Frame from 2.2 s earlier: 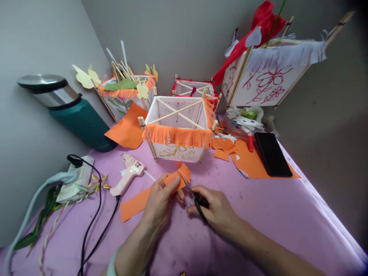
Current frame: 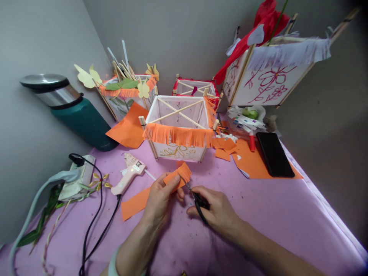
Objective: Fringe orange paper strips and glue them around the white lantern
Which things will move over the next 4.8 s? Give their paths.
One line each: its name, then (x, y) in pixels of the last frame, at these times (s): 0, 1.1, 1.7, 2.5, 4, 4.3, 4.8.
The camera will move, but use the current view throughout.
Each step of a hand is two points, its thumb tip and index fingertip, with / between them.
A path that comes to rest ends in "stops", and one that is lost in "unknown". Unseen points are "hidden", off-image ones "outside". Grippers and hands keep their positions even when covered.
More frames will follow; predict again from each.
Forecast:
left hand: (180, 175)/(181, 181) (173, 172)/(174, 178) (175, 173)/(176, 180) (178, 174)/(178, 178) (174, 172)/(173, 177) (175, 172)/(174, 177) (177, 173)/(176, 179)

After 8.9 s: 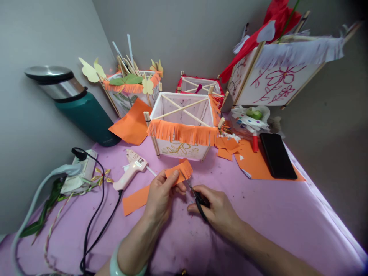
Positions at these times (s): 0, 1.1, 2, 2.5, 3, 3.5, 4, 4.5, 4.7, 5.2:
left hand: (181, 171)/(179, 177) (176, 169)/(175, 172) (177, 169)/(176, 173) (179, 170)/(177, 174) (181, 171)/(179, 176) (181, 171)/(180, 177) (175, 169)/(175, 171) stops

